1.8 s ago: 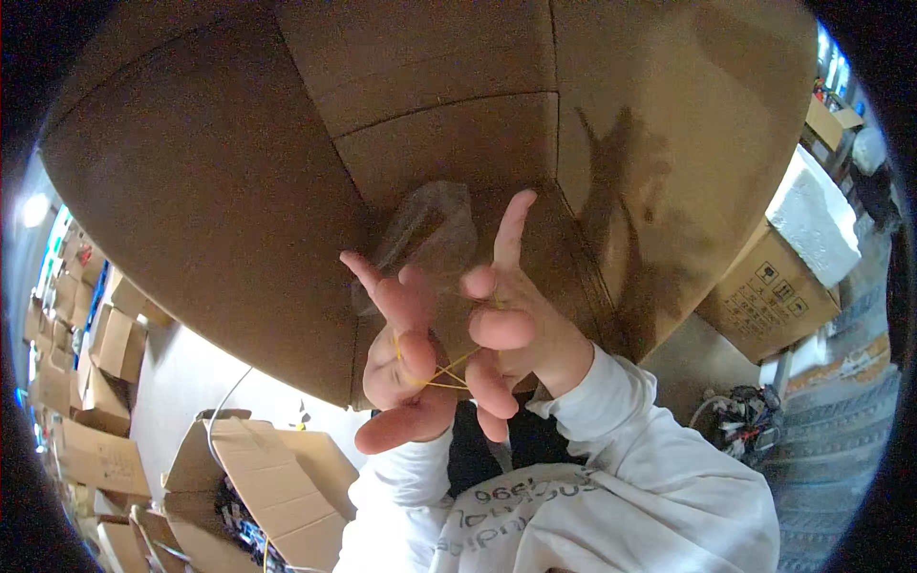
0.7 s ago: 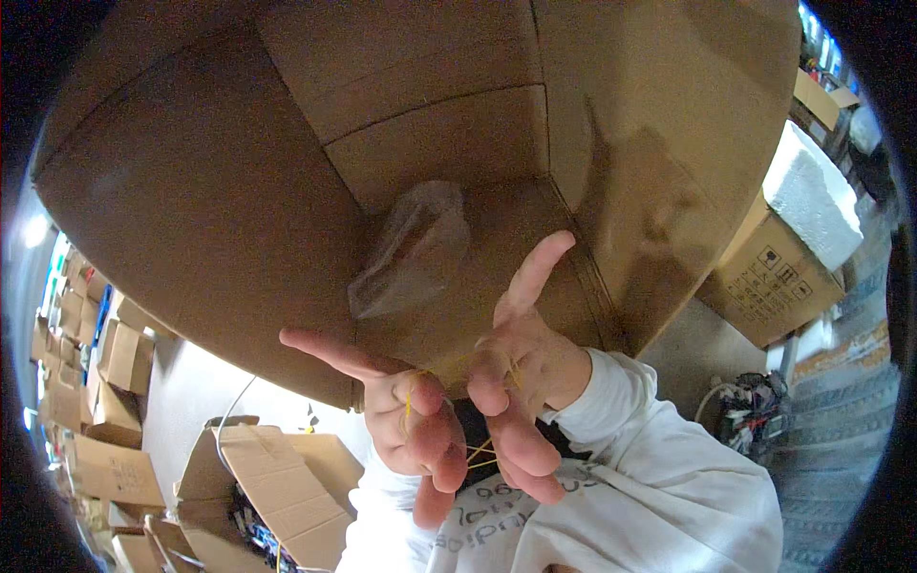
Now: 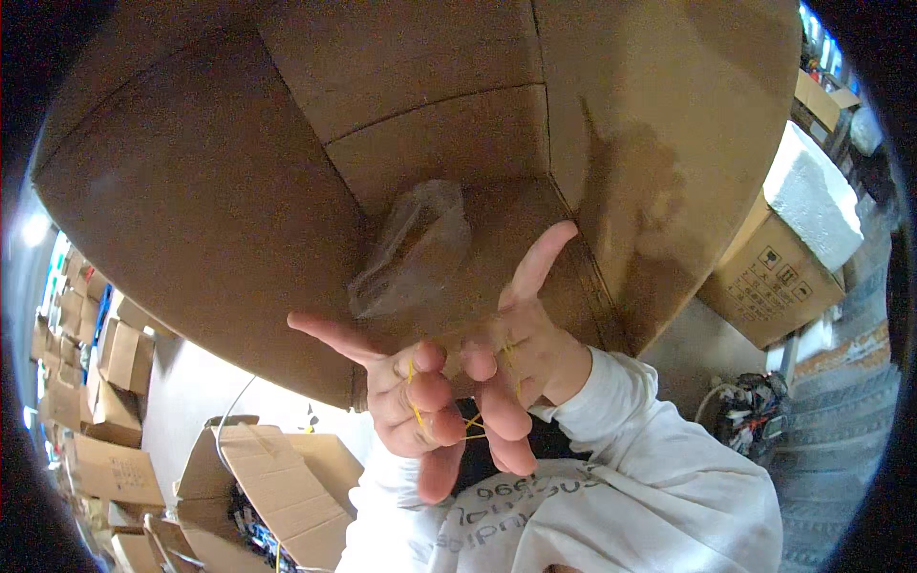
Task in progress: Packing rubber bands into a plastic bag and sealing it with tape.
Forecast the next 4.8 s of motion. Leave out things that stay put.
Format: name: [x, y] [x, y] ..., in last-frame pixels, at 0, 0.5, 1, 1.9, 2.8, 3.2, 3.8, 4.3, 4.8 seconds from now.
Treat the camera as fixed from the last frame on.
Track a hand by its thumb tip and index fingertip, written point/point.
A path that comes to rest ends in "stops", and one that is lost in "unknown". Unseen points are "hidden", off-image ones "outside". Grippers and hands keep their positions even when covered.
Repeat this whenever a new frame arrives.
clear plastic zip bag: [413, 248] [413, 248] [413, 248] [446, 235] [445, 274] [450, 269] [482, 242] [483, 259] [466, 269]
yellow rubber band: [471, 423] [471, 429] [423, 236] [495, 241] hidden hidden hidden hidden hidden
left hand: [474, 465]/[457, 431] [480, 408]/[465, 391] [411, 252]/[415, 231] [419, 268]/[401, 264] [432, 281]/[409, 257] [404, 280]/[407, 259] [401, 241]/[393, 232] [396, 244]/[400, 242] [415, 261]/[417, 250]
right hand: [519, 293]/[369, 288] [393, 427]/[400, 432] [432, 245]/[413, 218] [495, 221]/[490, 216] [471, 245]/[467, 208] [472, 255]/[471, 235] [491, 253]/[485, 232] [486, 269]/[482, 257] [474, 291]/[472, 279]

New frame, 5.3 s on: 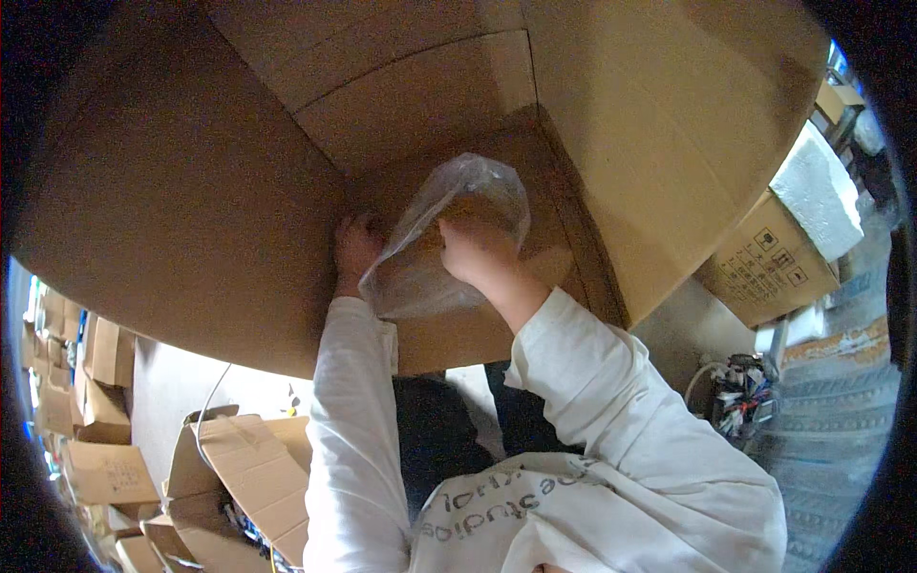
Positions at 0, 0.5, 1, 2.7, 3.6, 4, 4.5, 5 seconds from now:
clear plastic zip bag: [444, 235] [426, 236] [448, 223] [395, 288] [436, 399] [492, 448] [485, 545] [521, 522]
large cardboard box with handwritten numbers: [418, 140] [418, 140] [418, 140] [296, 300] [344, 312] stops
left hand: [375, 227]/[370, 216] [361, 240]/[349, 226] [407, 250]/[410, 243] [234, 357]/[201, 360] [390, 405]/[404, 374] [344, 444]/[340, 445] outside outside
right hand: [451, 241]/[449, 226] [424, 251]/[432, 235] [435, 238]/[431, 211] [406, 189]/[413, 159] [569, 401]/[545, 399] [625, 474]/[628, 438] [642, 452]/[652, 449] [597, 545]/[582, 547]

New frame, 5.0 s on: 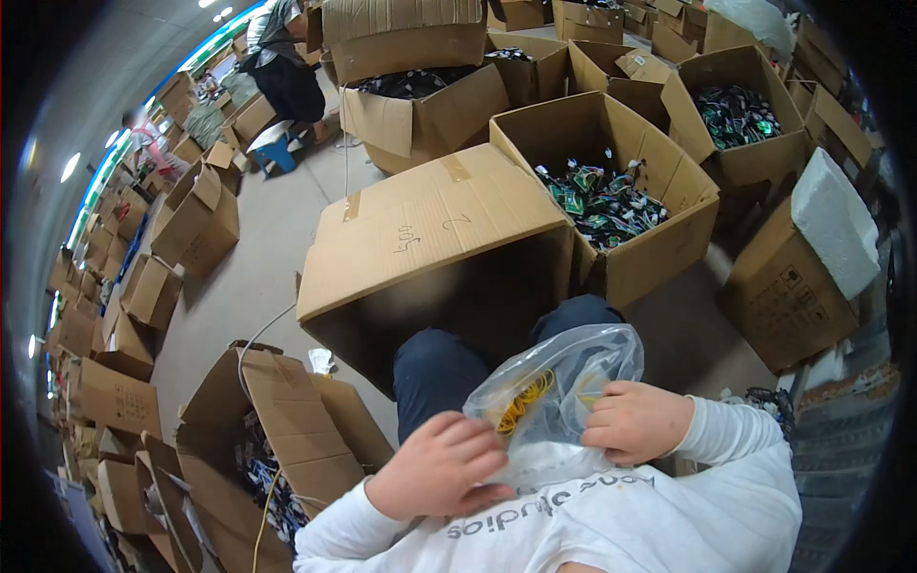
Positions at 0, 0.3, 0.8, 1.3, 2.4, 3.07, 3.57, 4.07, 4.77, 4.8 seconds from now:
clear plastic zip bag: [552, 397] [560, 389] [562, 341] [548, 396] [586, 412] [571, 435] [559, 360] [545, 334] [518, 314] [513, 315]
left hand: [514, 492]/[497, 464] [477, 447]/[467, 413] [401, 414]/[389, 419] [389, 452]/[390, 448] [379, 463]/[383, 454] [390, 436]/[372, 440] [392, 421]/[368, 439] [390, 391]/[384, 395] [430, 331]/[435, 330] [427, 327]/[435, 330]
right hand: [610, 451]/[597, 448] [643, 425]/[649, 425] [677, 371]/[681, 354] [660, 418]/[674, 383] [718, 372]/[713, 343] [712, 360]/[708, 333] [682, 351]/[679, 309] [661, 334]/[678, 276] [591, 293]/[583, 270] [589, 289]/[582, 269]

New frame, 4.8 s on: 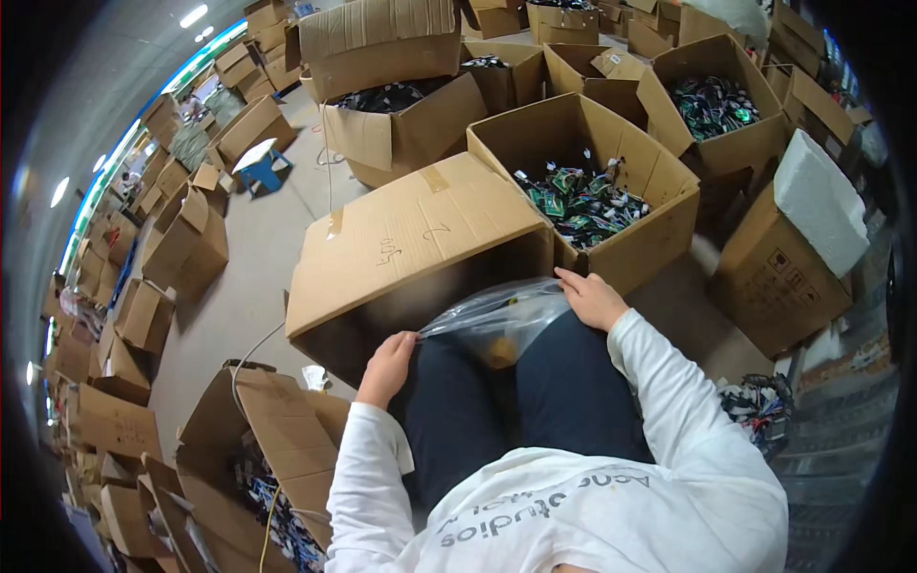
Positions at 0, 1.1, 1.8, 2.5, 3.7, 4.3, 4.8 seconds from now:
clear plastic zip bag: [499, 318] hidden hidden hidden hidden hidden [503, 257]
left hand: [415, 334]/[423, 336] [403, 344]/[403, 344] [419, 335]/[419, 331] [418, 342]/[418, 338] [427, 341]/[427, 338] [423, 337]/[421, 338] [381, 304]/[365, 308]
right hand: [573, 289]/[565, 270] [560, 306]/[548, 294] [581, 331]/[571, 314] [583, 329]/[575, 316] [589, 329]/[583, 318] [585, 317]/[576, 306] [620, 247]/[613, 237]

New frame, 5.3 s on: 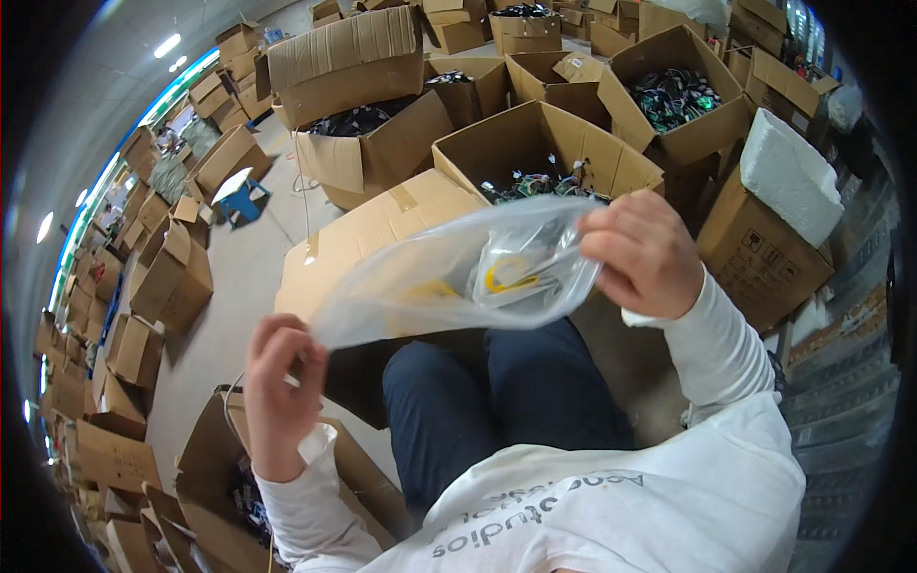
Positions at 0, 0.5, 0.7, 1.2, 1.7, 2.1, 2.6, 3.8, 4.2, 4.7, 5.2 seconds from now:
clear plastic zip bag: [458, 275] [499, 409] [501, 412] [499, 449] [486, 436] [527, 427] [498, 321] [463, 428] [457, 429] [485, 414] [454, 393]
left hand: [319, 351]/[308, 353] [456, 461]/[445, 444] [460, 480]/[449, 468] [421, 523]/[429, 513] [444, 508]/[443, 497] [467, 467]/[457, 441] [348, 392]/[347, 390] [386, 466]/[385, 461] [377, 467]/[377, 462] [346, 476]/[339, 476] [349, 462]/[314, 438]
right hand: [601, 260]/[597, 246] [592, 389]/[598, 383] [599, 404]/[608, 391] [621, 476]/[626, 431] [581, 472]/[544, 430] [622, 460]/[642, 431] [643, 348]/[661, 338] [509, 436]/[502, 409] [508, 430]/[503, 420] [573, 347]/[575, 353] [537, 394]/[528, 366]

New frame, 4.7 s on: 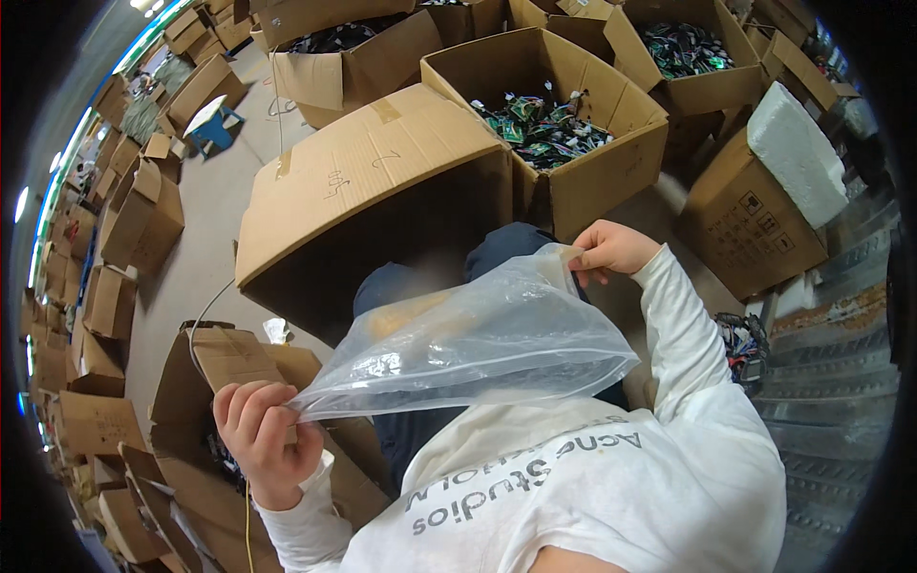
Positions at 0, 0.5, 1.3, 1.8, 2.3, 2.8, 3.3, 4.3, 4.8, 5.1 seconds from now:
clear plastic zip bag: [466, 341] [428, 314] [442, 248] [442, 249] [447, 262] [443, 261] [471, 295] [489, 334] [499, 352] [499, 352]
left hand: [298, 422]/[288, 424] [298, 405]/[256, 376] [352, 308]/[351, 304] [351, 303]/[336, 277] [358, 304]/[339, 281] [356, 287]/[360, 276] [366, 321]/[366, 310] [389, 348]/[389, 331] [392, 366]/[400, 360] [367, 369]/[388, 360]
right hand: [568, 269]/[569, 276] [524, 320]/[516, 286] [552, 232]/[550, 227] [556, 227]/[550, 225] [547, 220]/[541, 226] [533, 226]/[528, 218] [548, 240]/[547, 224] [558, 277]/[546, 255] [568, 312]/[554, 304] [611, 267]/[584, 269]

